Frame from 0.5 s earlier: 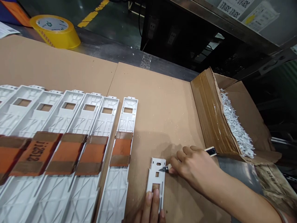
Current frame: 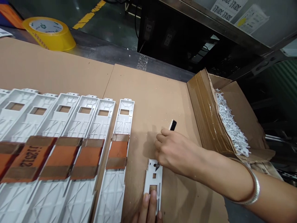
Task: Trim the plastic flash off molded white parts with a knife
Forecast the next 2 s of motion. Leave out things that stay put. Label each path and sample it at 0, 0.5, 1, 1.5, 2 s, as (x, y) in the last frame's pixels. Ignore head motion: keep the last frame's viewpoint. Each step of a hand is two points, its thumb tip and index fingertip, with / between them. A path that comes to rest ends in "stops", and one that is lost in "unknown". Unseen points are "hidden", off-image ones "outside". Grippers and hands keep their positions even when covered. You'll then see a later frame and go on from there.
white slotted plastic panel: hidden hidden (154, 214) (153, 202) (154, 201)
trimming knife with cream handle: (166, 144) (211, 192) outside (190, 195) (189, 192)
right hand: (163, 153)/(168, 160) (204, 189)/(196, 181) outside/(199, 214) (177, 186)/(172, 179) (174, 183)/(172, 180)

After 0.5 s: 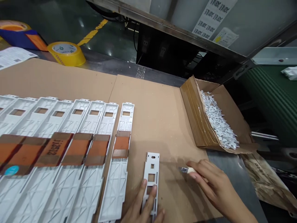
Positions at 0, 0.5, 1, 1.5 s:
white slotted plastic panel: hidden (152, 198) (152, 190) (152, 189)
trimming knife with cream handle: (197, 174) (200, 206) (182, 178) (181, 178)
right hand: (192, 172)/(187, 167) (197, 205)/(190, 195) (171, 171)/(168, 169) (168, 171)/(168, 171)

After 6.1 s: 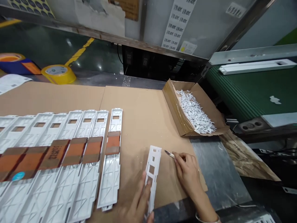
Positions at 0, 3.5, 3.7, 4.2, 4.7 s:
white plastic cover with one square hole: (257, 66) (87, 147) (84, 170) (92, 180) (91, 190)
trimming knife with cream handle: (180, 161) (202, 185) (183, 163) outside outside
left hand: (149, 209)/(151, 184) outside/(116, 173) (26, 197)/(79, 167) (56, 202)/(81, 176) (65, 211)/(76, 204)
right hand: (176, 160)/(174, 153) (184, 145)/(176, 133) (179, 163)/(175, 157) outside outside

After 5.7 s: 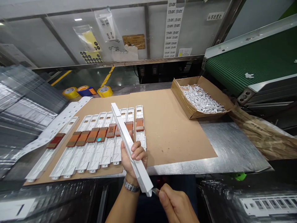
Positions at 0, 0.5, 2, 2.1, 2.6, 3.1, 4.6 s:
white plastic cover with one square hole: (131, 149) (132, 149) (117, 143) (117, 143) (119, 144) (122, 145) (115, 146)
trimming knife with cream handle: (164, 198) (164, 199) (177, 175) (177, 175) (178, 175) (182, 171) (189, 173)
left hand: (126, 141)/(131, 134) (126, 141)/(131, 135) (138, 146)/(133, 142) (139, 146)/(133, 143) (142, 146)/(136, 145) (140, 147)/(134, 146) (137, 153)/(128, 145)
right hand: (159, 192)/(166, 206) (159, 193)/(167, 206) (178, 176)/(173, 165) (179, 176)/(173, 165) (178, 177)/(176, 165) (183, 175)/(180, 163) (186, 173)/(181, 164)

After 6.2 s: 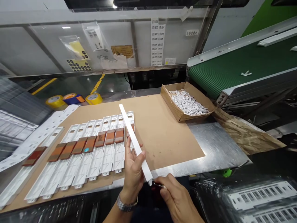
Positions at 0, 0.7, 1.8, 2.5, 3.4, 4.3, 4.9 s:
white plastic cover with one square hole: (135, 143) (135, 143) (137, 140) (114, 147) (104, 149) (144, 148) (148, 146)
trimming knife with cream handle: (163, 187) (162, 186) (173, 181) (173, 175) (166, 178) (184, 165) (179, 150)
left hand: (144, 149)/(131, 137) (145, 150)/(130, 138) (145, 152)/(135, 140) (140, 155)/(131, 147) (139, 156)/(126, 149) (150, 166)/(150, 151) unknown
right hand: (161, 187)/(154, 185) (159, 182)/(163, 196) (163, 177)/(161, 171) (173, 175)/(167, 168) (165, 178)/(161, 177) (182, 165)/(178, 158) (178, 150)/(175, 147)

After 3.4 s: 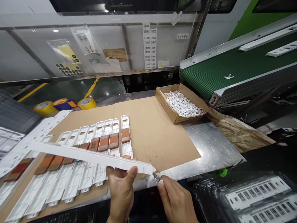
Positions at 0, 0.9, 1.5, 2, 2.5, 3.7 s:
white plastic cover with one square hole: (95, 158) (139, 154) (144, 151) (147, 149) (146, 145) (148, 149)
trimming knife with cream handle: (162, 184) (180, 169) (175, 153) (164, 140) (164, 138) (161, 134)
left hand: (133, 163)/(120, 156) (145, 173)/(145, 156) unknown
right hand: (161, 184)/(157, 183) (177, 169)/(174, 162) (174, 153)/(171, 150) (161, 139)/(160, 138) (158, 138)/(157, 137) (155, 133)/(155, 133)

